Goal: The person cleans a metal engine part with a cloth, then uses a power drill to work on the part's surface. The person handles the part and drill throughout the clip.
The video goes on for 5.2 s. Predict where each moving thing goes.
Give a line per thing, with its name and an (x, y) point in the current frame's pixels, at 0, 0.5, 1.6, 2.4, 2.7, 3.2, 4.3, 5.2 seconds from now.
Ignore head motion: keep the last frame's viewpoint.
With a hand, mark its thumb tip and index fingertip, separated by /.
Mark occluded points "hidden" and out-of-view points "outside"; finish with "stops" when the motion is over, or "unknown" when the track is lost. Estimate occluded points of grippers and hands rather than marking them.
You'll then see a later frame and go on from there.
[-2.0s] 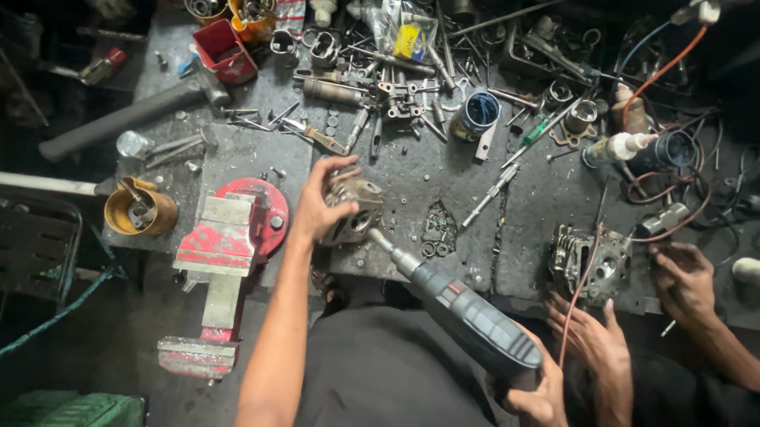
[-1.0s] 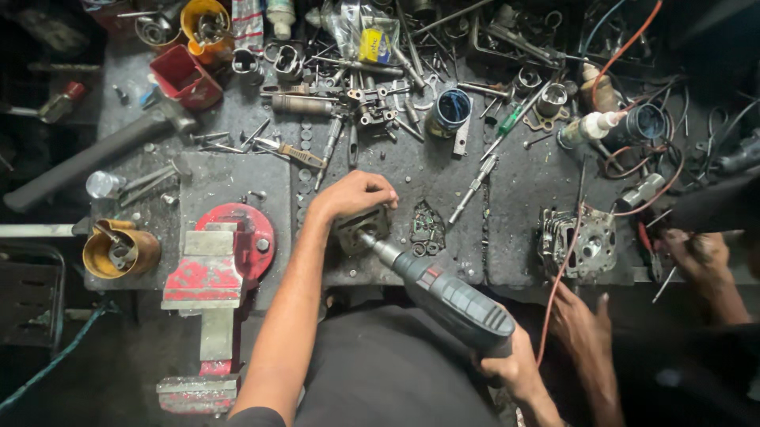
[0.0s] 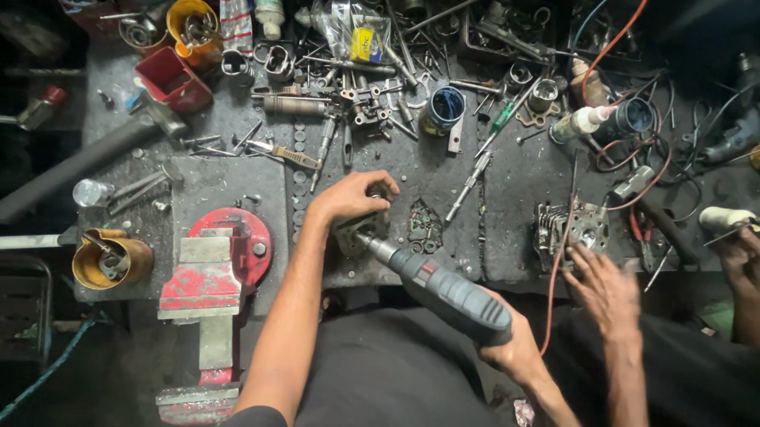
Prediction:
gray corded power drill: (451, 297) (421, 328) (417, 334) (455, 286) (446, 300) (436, 312) (408, 286) (442, 296)
left hand: (385, 207)/(395, 191) (383, 204)/(392, 178) (376, 192)/(373, 171) (380, 204)/(384, 176) (381, 208)/(385, 179) (381, 208)/(384, 184) (375, 207)/(376, 180) (374, 205)/(380, 166)
right hand: (478, 351)/(470, 295) (454, 381)/(450, 313) (453, 392)/(448, 318) (489, 340)/(473, 311) (470, 350)/(463, 316) (466, 363)/(459, 306) (474, 323)/(419, 250) (467, 351)/(457, 283)

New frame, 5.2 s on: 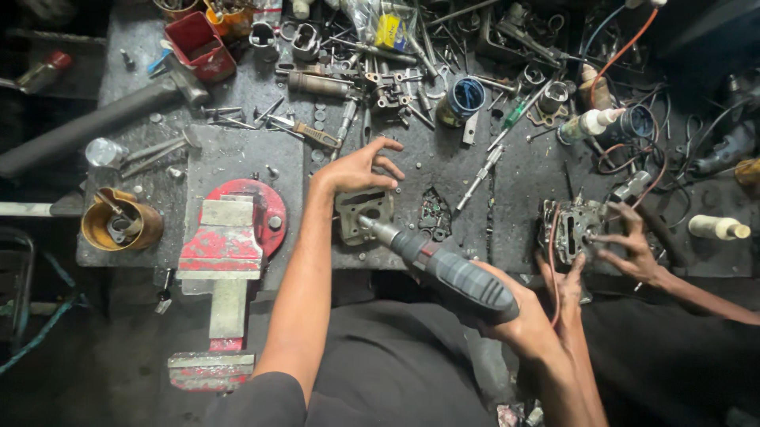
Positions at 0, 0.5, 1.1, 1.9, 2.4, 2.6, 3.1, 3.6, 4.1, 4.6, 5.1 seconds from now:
gray corded power drill: (456, 276) (433, 295) (420, 304) (456, 267) (422, 297) (416, 303) (411, 310) (492, 283) (483, 289) (460, 278) (466, 193)
small metal cylinder head: (363, 213) (363, 210) (360, 207) (357, 209) (355, 210) (354, 212) (354, 210) (347, 210) (372, 215) stops
left hand: (392, 186)/(399, 149) (390, 184)/(400, 149) (386, 179)/(393, 146) (381, 182)/(386, 160) (381, 180)/(384, 155) (380, 183)/(384, 156) (381, 185)/(384, 159) (340, 170)/(324, 160) (381, 252)/(343, 217) (379, 262)/(334, 203) (377, 261)/(339, 203)
right hand: (479, 330)/(471, 265) (454, 339)/(457, 285) (454, 360)/(450, 293) (483, 323)/(470, 286) (471, 359)/(450, 277) (463, 364)/(443, 282) (460, 370)/(438, 290) (524, 343)/(537, 285) (512, 306)/(522, 246) (500, 348)/(501, 280) (535, 231)/(497, 198)

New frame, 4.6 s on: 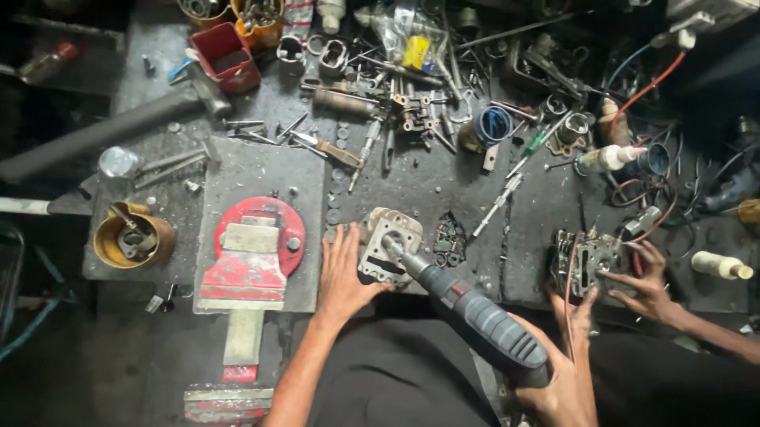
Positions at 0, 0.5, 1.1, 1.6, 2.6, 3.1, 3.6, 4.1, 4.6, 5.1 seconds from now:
gray corded power drill: (477, 313) (490, 229) (389, 235) (399, 356) (475, 321) (483, 284) (500, 249) (469, 318) (496, 324) (499, 191)
small metal cylinder head: (391, 246) (389, 246) (384, 256) (388, 244) (393, 232) (400, 227) stops
left hand: (391, 288)/(350, 226) (390, 287)/(355, 227) (393, 282)/(353, 227) (383, 271)/(354, 229) (387, 271)/(350, 220) (387, 264)/(370, 200) stops
right hand: (517, 388)/(520, 319) (561, 274)/(522, 236) (438, 251)/(415, 203) (445, 413)/(410, 312) (532, 275)/(570, 257) (551, 311)/(531, 291) (558, 295)/(539, 284) (489, 384)/(491, 328) (516, 401)/(508, 361) (562, 216)/(547, 203)

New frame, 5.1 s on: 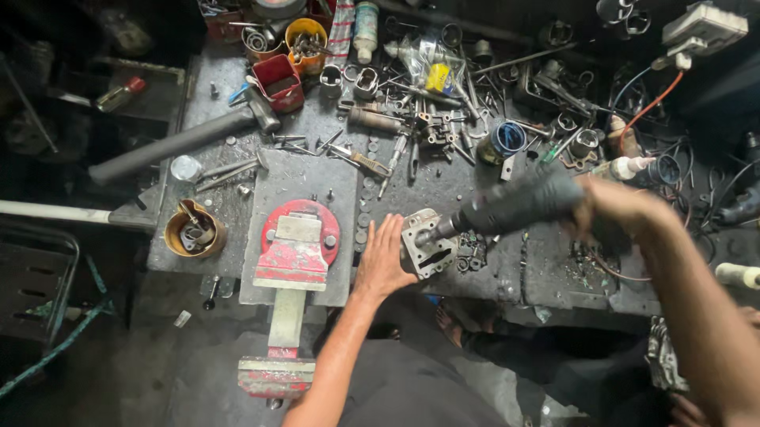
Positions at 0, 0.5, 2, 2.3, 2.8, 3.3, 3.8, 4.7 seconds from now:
gray corded power drill: (517, 204) (448, 181) (464, 196) (467, 306) (514, 336) (530, 346) (477, 323) (478, 323)
small metal cylinder head: (427, 243) (428, 249) (426, 249) (426, 241) (431, 241) (435, 239) (436, 231) (432, 220)
left hand: (416, 279)/(398, 217) (418, 279)/(398, 220) (416, 280)/(400, 223) (408, 256)/(405, 221) (418, 277)/(407, 217) (436, 211)/(424, 207) (470, 219)/(447, 197) (463, 197)/(435, 191)
right hand: (577, 224)/(562, 214) (511, 177)/(497, 170) (518, 196)/(516, 194) (507, 321)/(493, 290) (517, 390)/(528, 332) (530, 414)/(526, 384) (478, 386)/(477, 367) (476, 378)/(482, 344)

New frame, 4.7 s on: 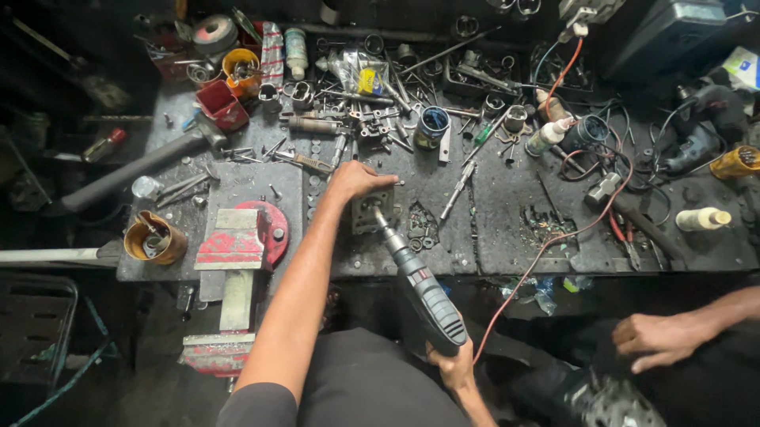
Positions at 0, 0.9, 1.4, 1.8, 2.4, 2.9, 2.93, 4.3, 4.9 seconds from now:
gray corded power drill: (430, 300) (438, 290) (444, 288) (443, 289) (444, 290) (438, 284) (439, 283) (454, 270) (582, 267)
small metal cylinder head: (373, 210) (374, 209) (374, 208) (373, 211) (373, 214) (371, 213) (369, 213) (368, 207) (490, 208)
left hand: (394, 182)/(374, 183) (393, 179)/(373, 183) (391, 178)/(372, 181) (389, 178)/(370, 182) (390, 180)/(370, 183) (388, 179)/(367, 182) (387, 179)/(366, 182) (376, 192)/(358, 190) (481, 184)/(472, 190)
right hand: (434, 355)/(436, 320) (444, 347)/(443, 339) (451, 345)/(455, 351) (449, 350)/(448, 344) (448, 349)/(448, 348) (445, 343)/(446, 332) (446, 339)/(449, 326) (482, 312)/(473, 295) (615, 313)/(602, 296)

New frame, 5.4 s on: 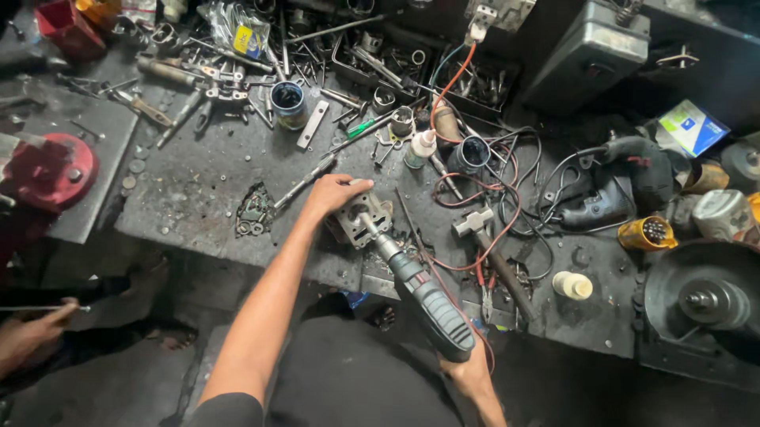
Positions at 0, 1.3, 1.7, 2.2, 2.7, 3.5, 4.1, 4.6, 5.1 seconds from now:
gray corded power drill: (430, 305) (439, 309) (444, 309) (441, 311) (435, 316) (425, 318) (426, 317) (440, 335) (450, 323)
small metal cylinder head: (362, 218) (365, 221) (369, 223) (368, 229) (366, 226) (362, 229) (364, 230) (365, 244) (372, 251)
left hand: (369, 184)/(356, 187) (378, 192)/(360, 192) (379, 191)/(362, 194) (376, 194)/(359, 198) (351, 206)/(350, 193) (349, 266)/(341, 202) (348, 268)/(343, 204) (372, 275)/(337, 219) (355, 284)/(361, 216)
right hand: (442, 357)/(444, 322) (447, 374)/(444, 361) (453, 375)/(452, 363) (447, 372)/(444, 358) (444, 373)/(444, 342) (437, 374)/(439, 314) (438, 363)/(444, 304) (451, 403)/(443, 370) (472, 396)/(452, 358)

